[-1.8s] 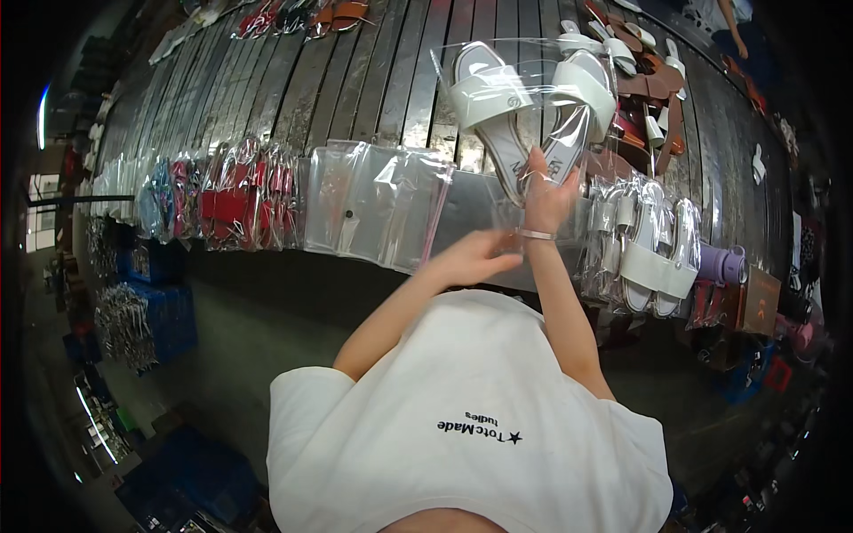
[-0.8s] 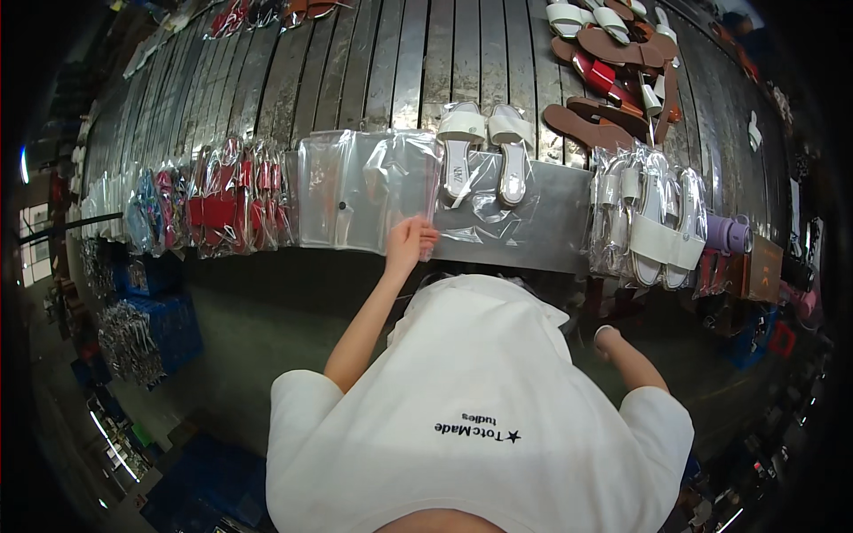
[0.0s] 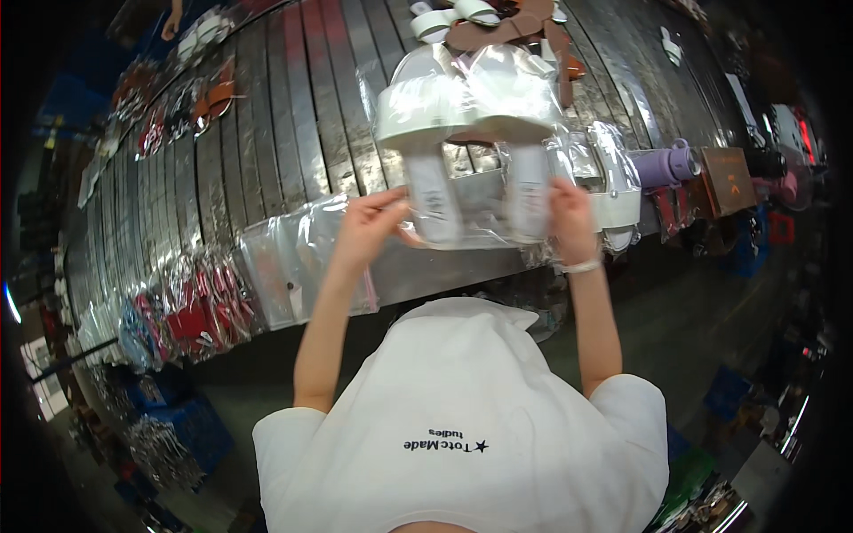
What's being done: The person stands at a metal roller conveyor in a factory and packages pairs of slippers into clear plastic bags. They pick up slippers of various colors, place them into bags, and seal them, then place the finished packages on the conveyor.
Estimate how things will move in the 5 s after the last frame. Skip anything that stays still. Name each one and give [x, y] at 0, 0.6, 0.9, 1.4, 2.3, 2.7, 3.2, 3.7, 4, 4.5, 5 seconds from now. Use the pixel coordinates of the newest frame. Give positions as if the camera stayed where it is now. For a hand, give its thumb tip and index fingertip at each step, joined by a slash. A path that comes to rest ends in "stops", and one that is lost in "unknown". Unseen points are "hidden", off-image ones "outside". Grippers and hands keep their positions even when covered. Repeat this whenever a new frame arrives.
pair of white slippers: [472, 140] [579, 176] stops
pair of white slippers: [544, 56] [544, 56] [557, 74] [469, 40] [368, 202] [386, 245] [350, 262] [356, 164] [385, 136] [403, 180] [398, 187]
clear plastic bag: [472, 149] [579, 180] stops
clear plastic bag: hidden hidden hidden hidden [301, 272] [309, 272] [303, 276] [346, 184] [381, 155] [409, 195] [407, 217]
left hand: [408, 207]/[419, 195] [453, 179]/[460, 172] [425, 163]/[431, 161] [501, 89]/[449, 59] [360, 233]/[341, 224] [336, 253]/[329, 244] [304, 267]/[303, 256] [391, 243]/[381, 228] [422, 252]/[411, 227] [401, 241]/[394, 241] [366, 267]/[380, 274]
right hand: [547, 185]/[542, 193] [637, 179]/[650, 167] [560, 92]/[574, 78] [499, 93]/[506, 67] [388, 233]/[395, 220] [407, 263]/[420, 234] [365, 282]/[373, 266] [379, 189]/[388, 182] [398, 167]/[413, 164] [433, 226]/[437, 194] [478, 299]/[481, 291]

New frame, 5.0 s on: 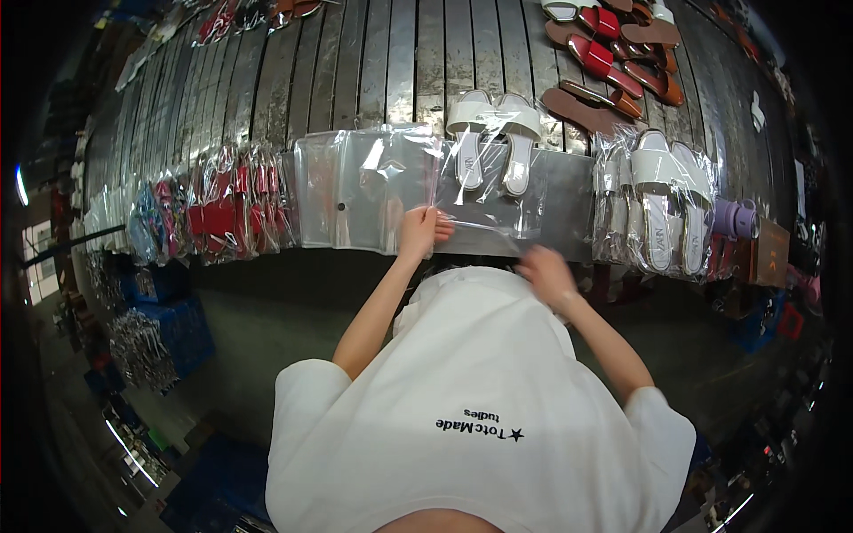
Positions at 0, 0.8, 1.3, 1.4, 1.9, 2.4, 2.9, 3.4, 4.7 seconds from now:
pair of white slippers: [493, 139] [487, 153] [711, 212] [686, 216] [684, 204] stops
pair of white slippers: hidden outside outside outside outside [583, 125] [519, 189] [465, 181] [493, 82]
clear plastic bag: [490, 171] [487, 158] [713, 204] [687, 210] [684, 201] stops
clear plastic bag: hidden hidden hidden hidden hidden hidden [383, 192] [378, 193] [495, 97]
left hand: [434, 206]/[445, 218] [464, 146]/[441, 153] outside outside [575, 6]/outside [548, 76]/[557, 68] [495, 167]/[466, 149] [407, 173]/[402, 166] [485, 214]/[480, 186]
right hand: [530, 275]/[534, 269] [530, 175]/[544, 168] [748, 220]/[746, 220] [724, 227]/[724, 234] [727, 222]/[740, 226] [535, 189]/[540, 175] [534, 212]/[536, 216] [498, 199]/[509, 189] [504, 122]/[511, 127]

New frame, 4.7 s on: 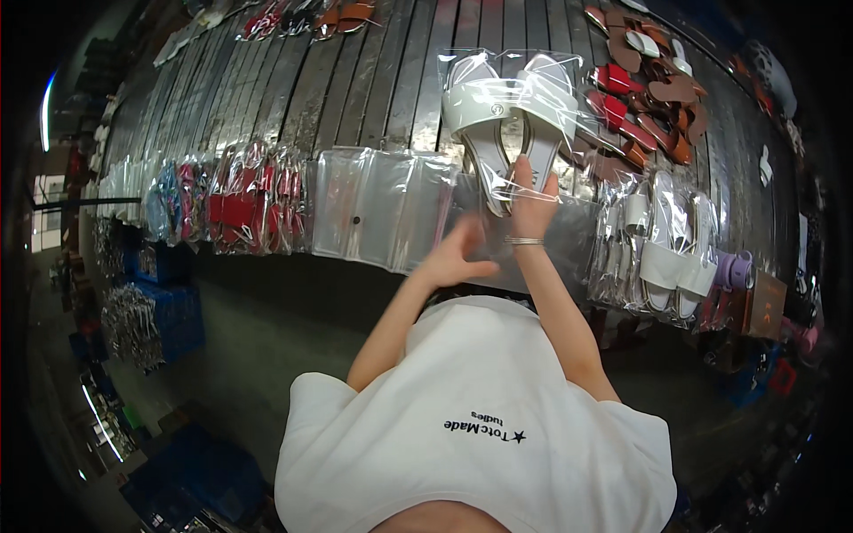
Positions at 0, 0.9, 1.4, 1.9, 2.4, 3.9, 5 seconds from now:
pair of white slippers: [510, 123] [521, 182] [520, 180] [686, 174] [668, 245] [660, 200] outside
stack of bagged white slippers: [650, 251] [650, 251] [650, 251] [652, 256] [654, 263] [653, 231] [468, 16]
clear plastic bag: [510, 137] [518, 203] [519, 199] [707, 177] [681, 242] [662, 195] outside
left hand: [489, 246]/[488, 220] [464, 238]/[472, 248] [454, 235]/[461, 227] [592, 221]/[602, 218] [629, 238]/[590, 219] [589, 191]/[588, 208] [426, 6]/[431, 15]
right hand: [516, 161]/[522, 167] [486, 281]/[490, 277] [553, 255]/[548, 247] [701, 273]/[693, 264] [697, 270]/[711, 267] [701, 229]/[686, 232] [570, 3]/[576, 9]

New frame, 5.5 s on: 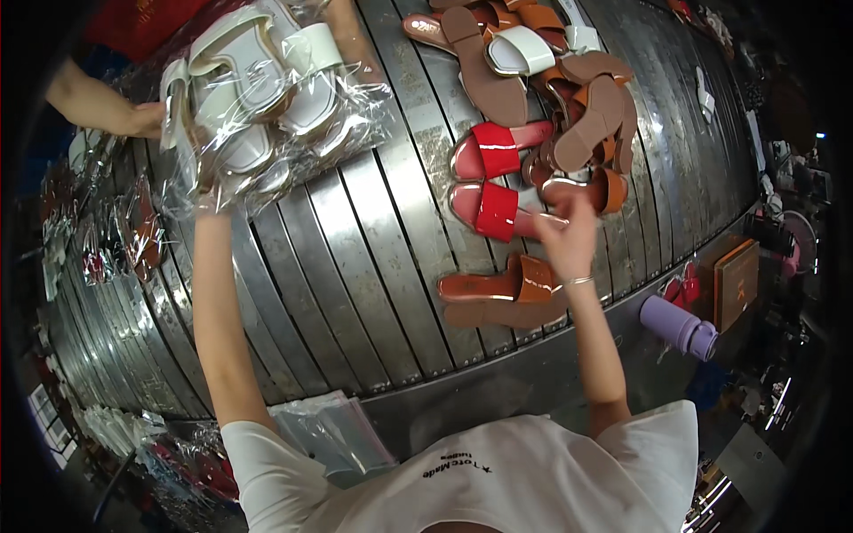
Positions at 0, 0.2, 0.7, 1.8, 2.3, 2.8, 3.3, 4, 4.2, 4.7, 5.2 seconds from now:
pair of white slippers: [253, 73] [253, 68] [67, 174] hidden hidden hidden hidden hidden hidden hidden hidden
stack of bagged white slippers: [269, 120] [271, 115] [122, 181] hidden hidden hidden hidden hidden hidden hidden hidden
pair of red slippers: [501, 183] [502, 183] [478, 337] [400, 434] [371, 438] [359, 425] [407, 443] [417, 406] [417, 406] [416, 395] [344, 351]
clear plastic bag: [253, 77] [253, 72] [70, 180] hidden hidden hidden hidden hidden hidden hidden hidden
clear plastic bag: hidden hidden [322, 434] [322, 434] [317, 471] [346, 464] [413, 458] [428, 391] [430, 396] [424, 394] [347, 358]
left hand: [212, 139]/[227, 136] [210, 146]/[224, 141] [471, 385]/[451, 323] [349, 437]/[340, 424] [331, 466]/[326, 461] [365, 490]/[361, 488] [460, 481]/[457, 464] [418, 430]/[424, 421] [405, 437]/[416, 430] [403, 440]/[406, 434] [316, 388]/[323, 383]
right hand: [533, 206]/[560, 200] [491, 232]/[510, 219] [506, 387]/[502, 364] [428, 455]/[423, 427] [398, 455]/[391, 425] [382, 451]/[383, 421] [410, 471]/[426, 453] [435, 434]/[433, 422] [443, 451]/[441, 446] [489, 408]/[479, 410] [494, 338]/[509, 317]

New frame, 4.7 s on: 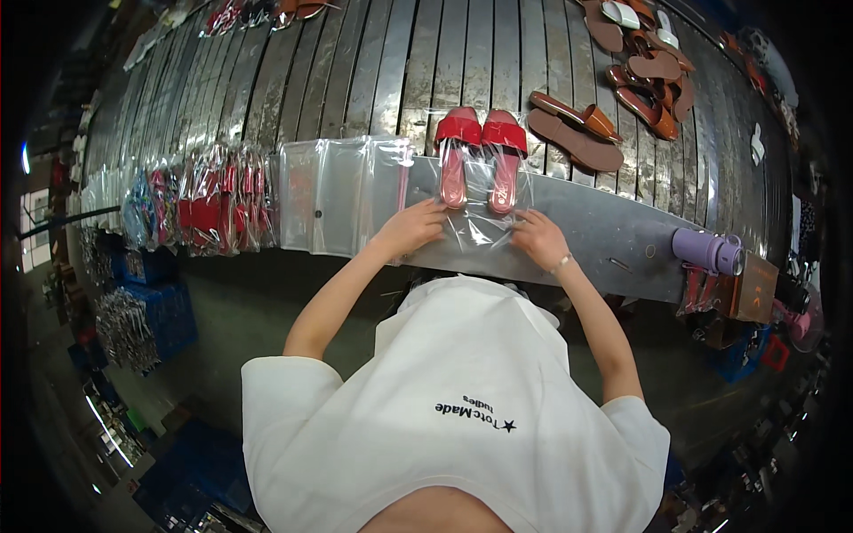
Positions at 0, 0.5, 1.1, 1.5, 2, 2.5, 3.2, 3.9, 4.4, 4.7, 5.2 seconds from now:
pair of red slippers: [480, 157] [433, 111] [326, 44] stops
pair of brown slippers: [576, 132] [576, 132] [572, 128] [586, 135] [559, 170] [421, 198] [380, 188] [494, 171] [499, 160] stops
clear plastic bag: [480, 179] [430, 120] [326, 48] stops
clear plastic bag: hidden hidden hidden hidden [359, 200] [339, 208] [375, 190] [495, 188] [504, 181] [494, 187] [493, 188]
left hand: [431, 226]/[438, 218] [401, 109]/[402, 121] [439, 80]/[425, 50] [565, 132]/[568, 118] [521, 183]/[528, 166] [374, 193]/[369, 181] [438, 243]/[443, 230] [489, 238]/[491, 219] [456, 224]/[467, 232] [439, 228]/[450, 233] [425, 227]/[433, 226]
right hand: [528, 230]/[522, 218] [559, 150]/[571, 151] [601, 150]/[606, 148] [654, 204]/[665, 182] [554, 216]/[543, 207] [454, 223]/[461, 205] [427, 216]/[434, 194] [508, 204]/[526, 190] [463, 241]/[470, 231] [520, 276]/[527, 273] [575, 333]/[576, 327]

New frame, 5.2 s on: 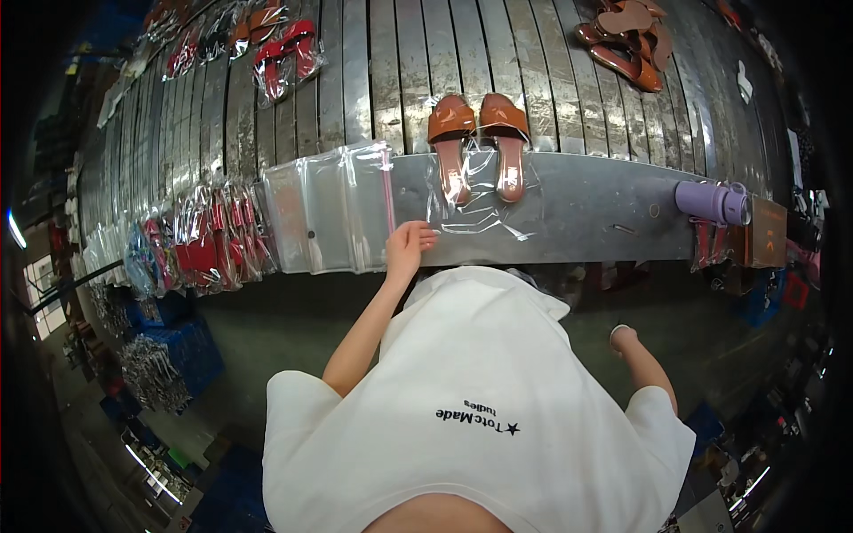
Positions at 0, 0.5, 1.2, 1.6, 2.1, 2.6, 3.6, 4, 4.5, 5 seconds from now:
pair of brown slippers: [478, 145] [495, 155] [598, 198] stops
pair of brown slippers: [625, 47] [625, 47] [617, 51] [535, 122] [473, 173] [408, 178] [356, 165] [433, 91] [466, 150] [455, 148]
clear plastic bag: [481, 173] [492, 164] [598, 202] stops
clear plastic bag: hidden hidden hidden hidden [345, 209] [345, 209] [372, 168] [454, 107] [473, 158] [465, 173]
left hand: [418, 226]/[426, 222] [449, 198]/[439, 189] [535, 233]/[537, 220] [458, 138]/[503, 139] [442, 190]/[450, 191] [395, 210]/[397, 194] [421, 249]/[424, 232] [469, 249]/[470, 206] [458, 211]/[462, 202] [414, 230]/[428, 233]
right hand: [589, 306]/[589, 299] [541, 195]/[545, 186] [629, 87]/[646, 93] [606, 151]/[604, 110] [486, 205]/[523, 180] [432, 215]/[437, 187] [397, 188]/[405, 184] [449, 132]/[467, 130] [488, 194]/[509, 160] [510, 268]/[516, 264]

